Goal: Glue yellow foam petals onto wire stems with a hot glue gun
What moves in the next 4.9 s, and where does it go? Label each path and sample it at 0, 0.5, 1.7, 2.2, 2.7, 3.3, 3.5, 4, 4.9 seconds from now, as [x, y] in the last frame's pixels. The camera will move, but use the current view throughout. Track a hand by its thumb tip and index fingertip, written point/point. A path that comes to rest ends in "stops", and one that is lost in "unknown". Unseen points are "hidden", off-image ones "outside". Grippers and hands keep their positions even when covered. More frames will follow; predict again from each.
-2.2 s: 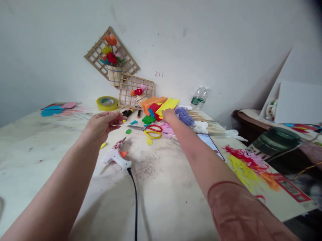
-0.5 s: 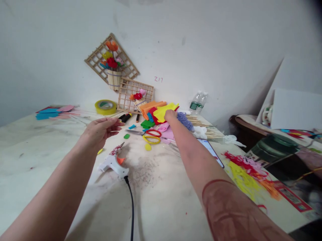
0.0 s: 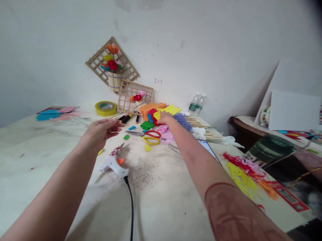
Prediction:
long yellow foam strip: hidden hidden hidden hidden hidden [171, 97] [171, 89] [163, 121] [142, 156]
wide notched yellow foam sheet: [168, 111] [168, 111] [178, 114] stops
left hand: [120, 121]/[119, 122] [120, 120]/[120, 122] [120, 122]/[120, 124] [116, 121]/[116, 122] [116, 121]/[115, 123] [115, 119]/[116, 122] [118, 118]/[117, 125] [138, 132]/[136, 133] [146, 156]/[146, 149]
right hand: [160, 121]/[162, 114] [175, 102]/[174, 105] [160, 108]/[159, 108] [165, 107]/[163, 105] [162, 110]/[161, 111] [176, 96]/[175, 97] [178, 91]/[179, 90] [174, 126]/[169, 121] [162, 142]/[156, 141]

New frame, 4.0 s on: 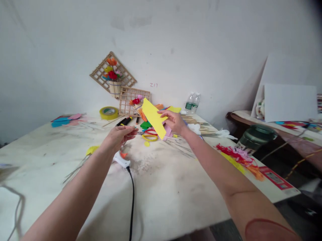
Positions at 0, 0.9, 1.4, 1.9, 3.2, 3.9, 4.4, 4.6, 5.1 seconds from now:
long yellow foam strip: [154, 118] [138, 146] [150, 140] [151, 139] [166, 178] [163, 185] stops
small yellow foam petal: [147, 144] [147, 144] [147, 144] [147, 144] [147, 144] [147, 144] [147, 144] [146, 143] [145, 137]
left hand: [135, 128]/[134, 130] [142, 147]/[142, 142] [148, 155]/[143, 156] [150, 154]/[144, 157] [147, 148]/[144, 150] [159, 171]/[153, 163] [160, 172]/[154, 161] stops
right hand: [166, 122]/[161, 118] [155, 136]/[151, 136] [153, 141]/[152, 140] [154, 140]/[154, 142] [157, 152]/[158, 152] [155, 147]/[157, 148] [148, 146]/[149, 145] [148, 145]/[148, 145] [148, 140]/[148, 140]

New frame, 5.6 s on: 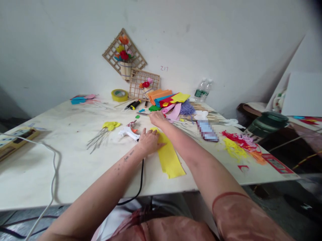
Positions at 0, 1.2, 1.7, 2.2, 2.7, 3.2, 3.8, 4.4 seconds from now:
small green petal template: [137, 116] [137, 116] [140, 111] [145, 113] [156, 128] [155, 130] [155, 130] hidden
left hand: [165, 142]/[160, 137] [165, 147]/[160, 140] [165, 148]/[160, 140] [164, 147]/[161, 140] [164, 148]/[162, 142] [163, 149]/[162, 142] [163, 149]/[162, 142] [165, 145]/[161, 134]
right hand: [152, 117]/[151, 117] [137, 117]/[139, 116] [142, 112]/[142, 113] [148, 114]/[147, 115] [159, 129]/[157, 129] stops

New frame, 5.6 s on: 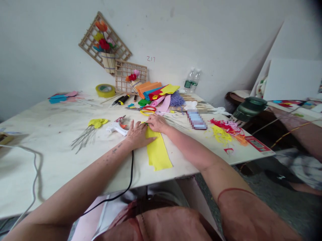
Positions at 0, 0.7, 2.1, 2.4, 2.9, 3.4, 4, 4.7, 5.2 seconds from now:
white pen: hidden [167, 112] [154, 111] [153, 109] [152, 109] [149, 110] stops
right hand: [149, 125]/[146, 123] [171, 113]/[169, 113] [147, 115]/[147, 117] [146, 115]/[148, 117] [145, 116]/[147, 118] [143, 116]/[146, 118] stops

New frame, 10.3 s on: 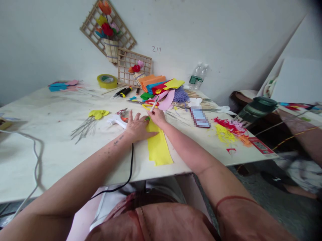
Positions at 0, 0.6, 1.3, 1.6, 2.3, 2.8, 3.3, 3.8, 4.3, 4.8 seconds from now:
white pen: [154, 104] [155, 104] [155, 103] [155, 103] [155, 103] [155, 103] [157, 105] [162, 106] [158, 107] [157, 108]
right hand: [147, 111]/[149, 114] [148, 111]/[150, 114] [148, 111]/[150, 115] [148, 111]/[150, 115] [148, 111]/[150, 115] [148, 111]/[150, 115] [149, 110]/[151, 114] [153, 109]/[153, 114] [150, 113]/[152, 118] [149, 113]/[152, 118]

